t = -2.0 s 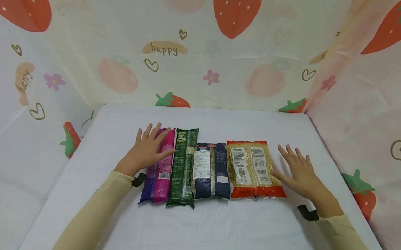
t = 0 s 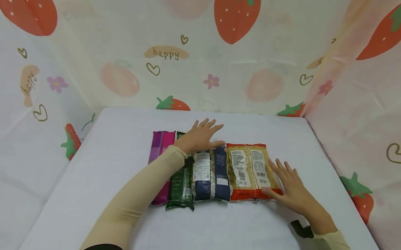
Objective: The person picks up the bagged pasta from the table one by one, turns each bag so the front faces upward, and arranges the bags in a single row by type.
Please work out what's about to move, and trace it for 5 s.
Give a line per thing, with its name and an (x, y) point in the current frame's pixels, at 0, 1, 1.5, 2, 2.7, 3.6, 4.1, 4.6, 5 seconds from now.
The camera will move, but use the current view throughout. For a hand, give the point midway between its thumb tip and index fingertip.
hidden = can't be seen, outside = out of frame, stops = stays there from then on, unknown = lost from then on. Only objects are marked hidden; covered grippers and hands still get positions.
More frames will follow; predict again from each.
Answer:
red and clear pasta bag: (251, 172) (251, 172) (251, 172) (251, 172) (251, 171) (251, 165) (249, 160) (251, 159) (252, 156)
left hand: (220, 134) (232, 139) (233, 145) (229, 147) (229, 146) (231, 140) (227, 138) (228, 136) (231, 133)
right hand: (259, 171) (254, 176) (254, 179) (250, 181) (252, 179) (257, 171) (255, 167) (257, 163) (258, 160)

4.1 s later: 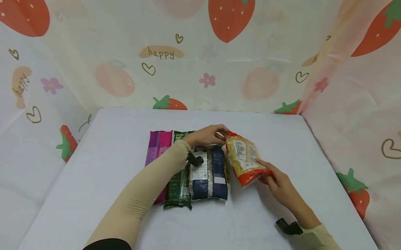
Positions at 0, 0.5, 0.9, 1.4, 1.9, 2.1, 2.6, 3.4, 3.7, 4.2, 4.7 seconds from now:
red and clear pasta bag: (246, 159) (247, 157) (248, 154) (251, 154) (251, 152) (251, 151) (251, 151) (254, 147) (255, 145) (255, 141) (254, 138)
left hand: (224, 137) (225, 135) (228, 132) (228, 130) (228, 128) (227, 125) (229, 126) (229, 126) (228, 130) (225, 134) (223, 133)
right hand: (252, 165) (254, 161) (255, 158) (257, 157) (259, 154) (260, 150) (257, 147) (264, 146) (265, 145) (267, 141) (268, 138)

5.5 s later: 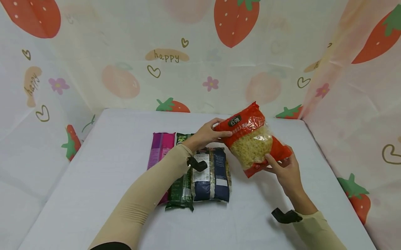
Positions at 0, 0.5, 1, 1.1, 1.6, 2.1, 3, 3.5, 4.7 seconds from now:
red and clear pasta bag: (252, 140) (251, 141) (253, 138) (253, 138) (255, 136) (256, 133) (263, 133) (264, 136) (261, 139)
left hand: (225, 128) (225, 122) (224, 118) (225, 117) (229, 118) (231, 119) (241, 123) (242, 127) (226, 134)
right hand: (263, 146) (262, 147) (262, 149) (262, 148) (263, 147) (263, 143) (268, 142) (269, 143) (272, 150)

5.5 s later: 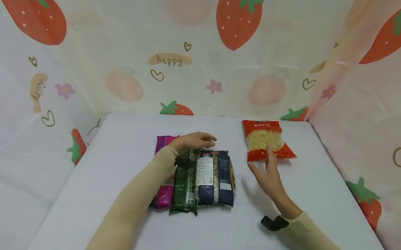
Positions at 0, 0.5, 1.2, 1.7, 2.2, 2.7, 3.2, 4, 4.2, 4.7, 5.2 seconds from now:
navy Agnesi pasta bag: (215, 178) (215, 178) (215, 178) (214, 177) (216, 174) (222, 166) (226, 164) (224, 161) (225, 161) (223, 161) (223, 155)
left hand: (212, 141) (206, 151) (206, 153) (206, 153) (206, 148) (208, 144) (210, 143) (210, 138) (209, 139) (206, 135) (202, 135)
right hand: (251, 151) (225, 166) (206, 185) (208, 183) (212, 179) (221, 170) (226, 166) (229, 160) (228, 161) (227, 163) (231, 159)

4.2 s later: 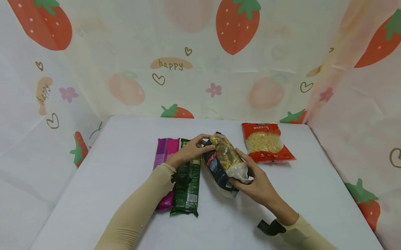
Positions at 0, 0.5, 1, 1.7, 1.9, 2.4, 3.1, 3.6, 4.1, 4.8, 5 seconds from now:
navy Agnesi pasta bag: (225, 162) (223, 162) (224, 156) (222, 151) (221, 152) (224, 149) (225, 142) (228, 139) stops
left hand: (210, 140) (207, 137) (202, 137) (201, 140) (203, 140) (206, 137) (210, 132) (213, 131) stops
right hand: (228, 162) (227, 164) (231, 160) (230, 156) (230, 155) (232, 157) (233, 147) (235, 143) stops

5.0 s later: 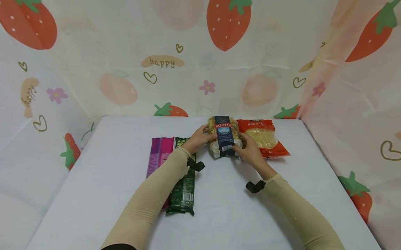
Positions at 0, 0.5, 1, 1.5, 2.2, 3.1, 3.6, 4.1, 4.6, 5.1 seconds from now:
left hand: (210, 129) (209, 130) (204, 138) (188, 143) (182, 143) (182, 142) (184, 145) (184, 147) (183, 143) (179, 136)
right hand: (231, 138) (231, 140) (226, 143) (209, 154) (184, 180) (178, 192) (177, 193) (179, 195) (182, 191) (186, 184)

